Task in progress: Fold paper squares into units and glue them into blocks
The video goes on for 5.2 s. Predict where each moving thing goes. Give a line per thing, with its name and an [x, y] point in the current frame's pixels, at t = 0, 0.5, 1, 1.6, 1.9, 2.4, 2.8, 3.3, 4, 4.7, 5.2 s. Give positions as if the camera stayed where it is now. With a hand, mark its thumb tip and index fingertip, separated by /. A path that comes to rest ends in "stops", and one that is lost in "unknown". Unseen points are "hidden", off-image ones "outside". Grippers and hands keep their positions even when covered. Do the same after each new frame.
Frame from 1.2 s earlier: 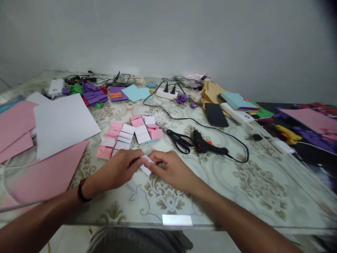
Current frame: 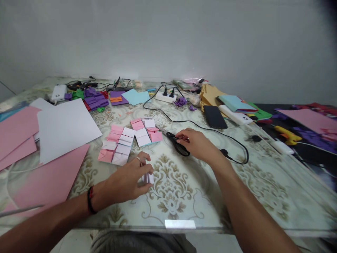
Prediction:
small folded white paper unit: [148, 178] [147, 175] [145, 169] [142, 156] [140, 151] [132, 143] [134, 145] [140, 148] [143, 152] stops
black-handled scissors: [176, 142] [176, 142] [183, 130] [173, 135] stops
black hot glue gun: [223, 152] hidden hidden [202, 145] [202, 145] [213, 129] [197, 132] [169, 153] stops
left hand: [147, 183]/[152, 177] [143, 181]/[149, 174] [142, 176]/[154, 169] [140, 157]/[143, 155] [143, 151]/[144, 153] [131, 142]/[127, 142] [130, 145]/[137, 140] [139, 155]/[144, 142] [141, 163]/[148, 145] stops
right hand: [179, 140]/[176, 139] [181, 148]/[176, 137] [184, 134]/[185, 127] [208, 143]/[203, 134] [212, 151]/[201, 141] [208, 137]/[210, 134] [184, 139]/[186, 142] [159, 159]/[172, 163] [159, 164]/[173, 166] [159, 164]/[172, 167] [159, 161]/[168, 165]

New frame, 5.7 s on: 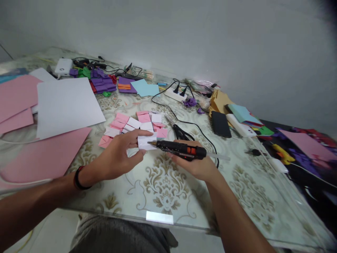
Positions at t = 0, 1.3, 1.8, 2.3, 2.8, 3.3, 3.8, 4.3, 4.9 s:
small folded white paper unit: [146, 143] [143, 137] [143, 136] [142, 135] [143, 137] [146, 141] [150, 150] [152, 152] [155, 156]
black hot glue gun: [181, 149] [184, 148] [183, 152] [183, 153] [196, 145] [201, 131] [202, 141] stops
left hand: [144, 151]/[152, 135] [146, 147]/[149, 132] [144, 146]/[149, 130] [144, 144]/[149, 129] [144, 146]/[151, 130] [144, 149]/[151, 134] [148, 155]/[158, 143] [148, 156]/[159, 148] [150, 152]/[154, 151]
right hand: [165, 155]/[174, 158] [168, 152]/[179, 157] [171, 152]/[173, 151] [180, 146]/[170, 146] [175, 143]/[176, 143] [198, 138]/[198, 133] [182, 134]/[175, 140] [160, 149]/[161, 153] [157, 156]/[162, 158]

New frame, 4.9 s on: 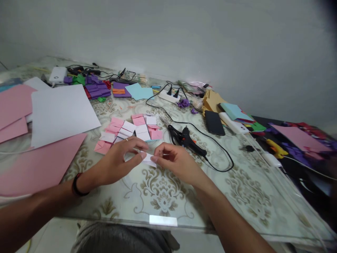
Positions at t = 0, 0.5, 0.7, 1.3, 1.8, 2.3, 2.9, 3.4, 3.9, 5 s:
small folded white paper unit: [149, 159] [148, 164] [147, 163] [145, 162] [146, 157] [147, 159] [147, 151] [148, 152] [149, 154] [149, 157]
left hand: [144, 155]/[148, 153] [144, 160]/[145, 164] [142, 158]/[142, 165] [143, 160]/[140, 165] [144, 155]/[143, 159] [145, 156]/[140, 162] [143, 151]/[143, 156] [141, 151]/[147, 150] [140, 154]/[146, 152] [141, 154]/[147, 154]
right hand: [151, 158]/[157, 160] [148, 162]/[149, 165] [151, 160]/[148, 162] [159, 149]/[160, 156] [152, 156]/[155, 159] [153, 156]/[154, 160] [168, 141]/[171, 156] [165, 141]/[165, 147] [164, 146]/[165, 150] [172, 144]/[170, 151]

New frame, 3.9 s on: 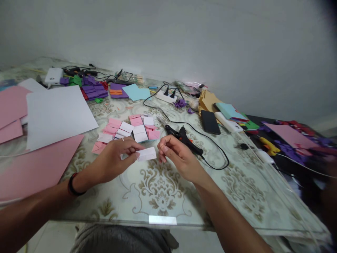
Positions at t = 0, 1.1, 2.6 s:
right hand: [161, 146]/[162, 150] [168, 144]/[166, 150] [169, 146]/[171, 154]

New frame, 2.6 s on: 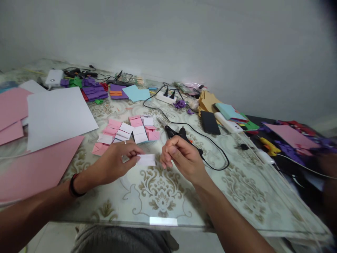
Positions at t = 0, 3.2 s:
small folded white paper unit: [146, 160] [139, 163]
left hand: [139, 157]/[144, 157] [134, 172]/[150, 168]

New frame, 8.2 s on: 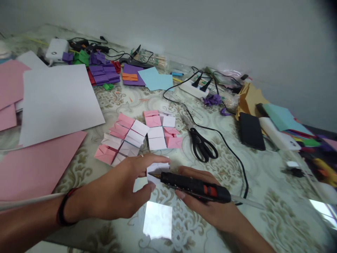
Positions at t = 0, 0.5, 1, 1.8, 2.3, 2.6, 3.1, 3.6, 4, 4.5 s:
small folded white paper unit: [157, 173] [157, 172] [156, 170] [154, 163] [153, 161] [153, 162] [153, 165] [150, 159] [150, 160] [152, 162]
black hot glue gun: [194, 186] [195, 187] [199, 185] [203, 181] [207, 179] [207, 178] [202, 178] [238, 146] [224, 146] [224, 140]
left hand: [153, 185]/[173, 162] [152, 183]/[173, 163] [153, 179]/[175, 161] [150, 173]/[167, 152] [149, 172]/[165, 150] [149, 171]/[165, 150] [148, 172]/[165, 151] [145, 167]/[159, 146] [146, 167]/[160, 147] [146, 172]/[164, 150]
right hand: [175, 189]/[173, 184] [177, 188]/[174, 175] [179, 182]/[180, 188] [187, 179]/[189, 187] [190, 176]/[193, 185] [187, 176]/[193, 183] [186, 175]/[198, 185] [219, 147]/[223, 154] [227, 153]/[225, 146] [199, 158]/[197, 146]

